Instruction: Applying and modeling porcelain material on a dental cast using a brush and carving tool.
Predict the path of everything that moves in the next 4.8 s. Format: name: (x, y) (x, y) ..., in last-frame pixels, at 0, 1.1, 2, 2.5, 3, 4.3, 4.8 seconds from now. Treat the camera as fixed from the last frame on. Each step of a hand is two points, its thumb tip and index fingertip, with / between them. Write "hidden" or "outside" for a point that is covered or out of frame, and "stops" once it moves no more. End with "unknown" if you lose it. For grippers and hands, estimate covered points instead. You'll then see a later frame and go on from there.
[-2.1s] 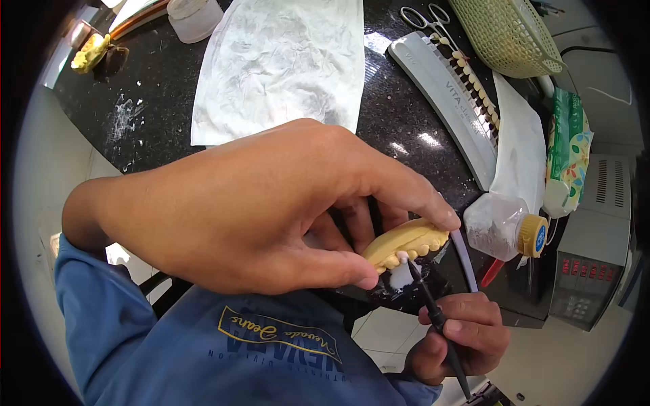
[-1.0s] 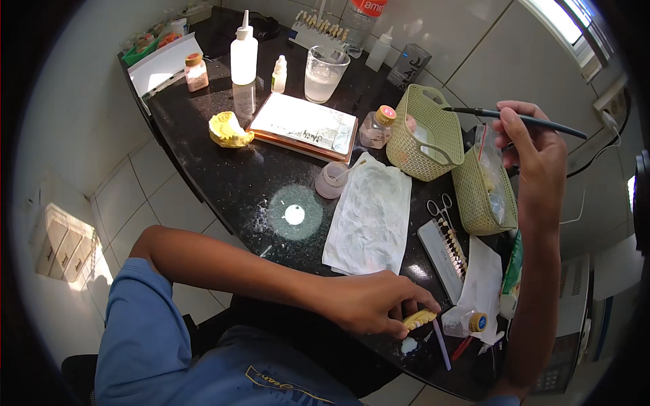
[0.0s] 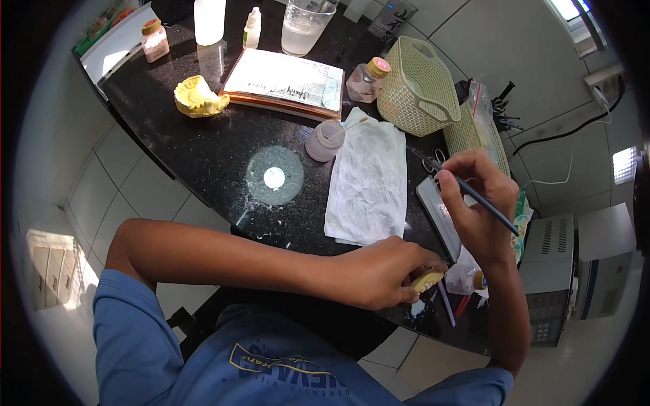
yellow dental cast with one white tooth: (427, 281) (437, 267) (434, 272) (426, 275) stops
black porcelain brush: (467, 190) (449, 342) (445, 343) (444, 341) (445, 340) (438, 325) (438, 325)
left hand: (416, 295)/(443, 266) (430, 289)/(445, 258) (426, 297)/(452, 267) (420, 299)/(443, 267) (419, 298)/(443, 266) (413, 295)/(427, 267) (413, 295)/(427, 269)
right hand: (446, 174)/(453, 171) (432, 339)/(443, 327) (434, 340)/(447, 334) (432, 342)/(446, 334) (433, 341)/(447, 333) (431, 334)/(446, 329) (432, 335)/(448, 329)

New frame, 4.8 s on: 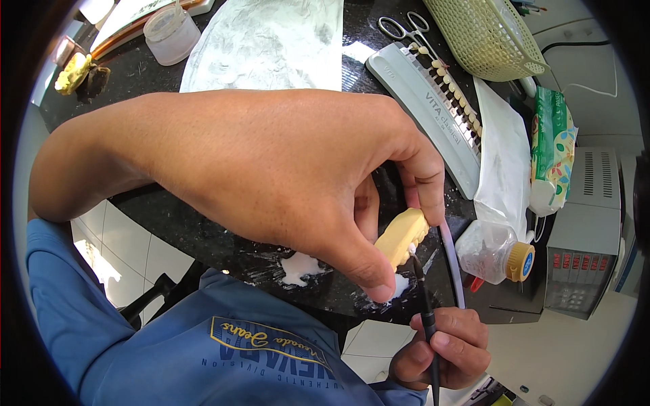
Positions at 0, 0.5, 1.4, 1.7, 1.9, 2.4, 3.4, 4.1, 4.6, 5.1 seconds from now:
yellow dental cast with one white tooth: (401, 235) (401, 235) (401, 235) (401, 235) (400, 237) (398, 235) (427, 248) (446, 286) (438, 278) (427, 267)
black porcelain brush: (429, 327) (429, 326) (427, 324) (433, 326) (430, 327) (425, 324) (487, 309) (510, 317) (515, 306) (499, 348)
left hand: (369, 278)/(412, 216) (370, 279)/(412, 216) (371, 282)/(410, 216) (367, 278)/(407, 216) (365, 279)/(412, 219) (362, 274)/(411, 216) (395, 318)/(455, 211) (425, 274)/(427, 229) (397, 283)/(431, 240) (393, 274)/(404, 251)
right hand: (414, 344)/(445, 337) (413, 342)/(443, 336) (412, 341)/(443, 334) (417, 343)/(445, 336) (418, 344)/(448, 339) (412, 337)/(441, 333) (380, 302)/(439, 313) (467, 302)/(495, 306) (471, 287)/(500, 295) (488, 399)/(502, 317)

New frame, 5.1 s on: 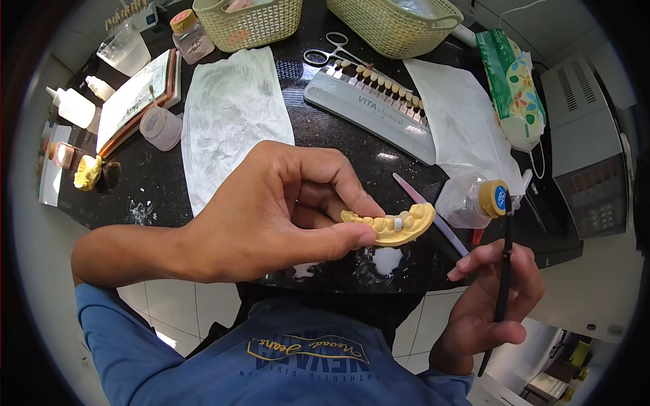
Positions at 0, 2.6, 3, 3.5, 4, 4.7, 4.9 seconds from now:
yellow dental cast with one white tooth: (394, 228) hidden (381, 225) (382, 225) (382, 222) (382, 218) (379, 216)
black porcelain brush: (505, 284) (432, 287) (432, 287) (433, 288) (434, 286) (461, 299) (460, 301)
right hand: (510, 339)/(501, 255) (420, 296)/(445, 284) (419, 295)/(444, 281) (420, 295)/(445, 281) (421, 294)/(446, 279) (448, 297)/(461, 284) (440, 301)/(456, 285)

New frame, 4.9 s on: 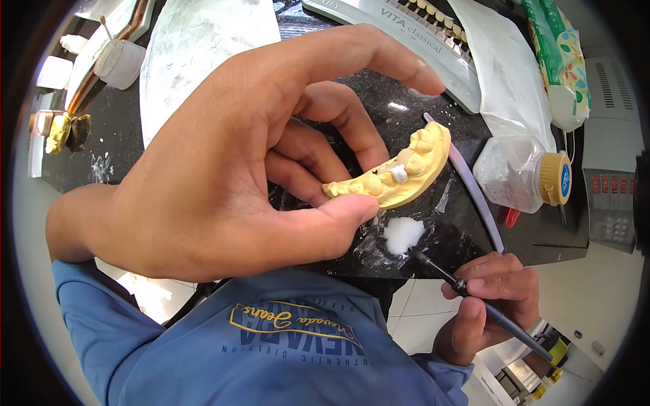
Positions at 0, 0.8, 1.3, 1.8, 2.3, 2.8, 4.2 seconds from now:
black porcelain brush: (479, 301) (480, 302) (464, 282) stops
left hand: (379, 187)/(412, 97) (352, 207)/(421, 124) (354, 206)/(436, 122) stops
right hand: (456, 295)/(478, 280) (465, 344)/(494, 300) (448, 312)/(480, 282) (451, 308)/(482, 279) (454, 304)/(487, 277) (452, 306)/(484, 281) (451, 312)/(482, 280)

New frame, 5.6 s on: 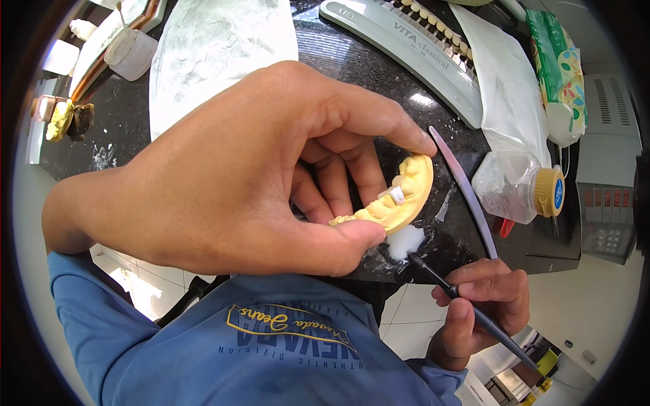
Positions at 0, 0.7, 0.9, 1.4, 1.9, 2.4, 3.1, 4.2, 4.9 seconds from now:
yellow dental cast with one white tooth: (399, 202) (413, 177) (411, 175) (436, 159) (424, 180) (392, 177) (389, 181) stops
black porcelain brush: (473, 312) (503, 273) (498, 261) (521, 256) (554, 292) (493, 286) (464, 285) (460, 287) (511, 280)
left hand: (361, 231)/(419, 152) (392, 254)/(421, 119) (392, 262)/(417, 121) (397, 125)/(396, 134) (379, 230)/(425, 140) (363, 224)/(411, 145) (354, 225)/(400, 150) (352, 225)/(406, 151) (348, 229)/(406, 156)
right hand: (445, 297)/(472, 284) (383, 287)/(462, 269) (370, 255)/(445, 257) (462, 209)/(497, 228) (499, 322)/(538, 270) (486, 320)/(512, 278) (450, 320)/(483, 284) (450, 318)/(481, 282) (505, 327)/(510, 286)

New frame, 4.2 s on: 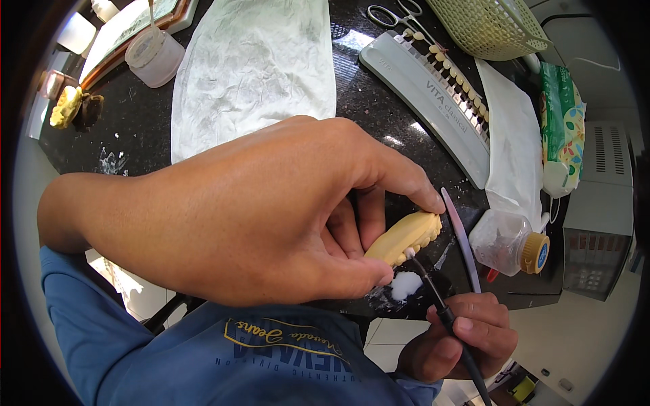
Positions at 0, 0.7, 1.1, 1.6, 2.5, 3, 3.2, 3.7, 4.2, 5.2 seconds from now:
black porcelain brush: (453, 327) (494, 321) (456, 335) (457, 339) (444, 327) stops
left hand: (372, 274)/(421, 209) (368, 278)/(421, 214) (398, 284)/(444, 207) (401, 293)/(435, 208) (371, 277)/(421, 210) (368, 272)/(422, 212) (371, 273)/(421, 213) stops
right hand: (444, 351)/(470, 323) (486, 358)/(493, 326) (448, 331)/(459, 322) (443, 330)/(457, 322) (433, 344)/(461, 331) (428, 339)/(455, 326) (430, 340)/(457, 328) (428, 337)/(455, 325) stops

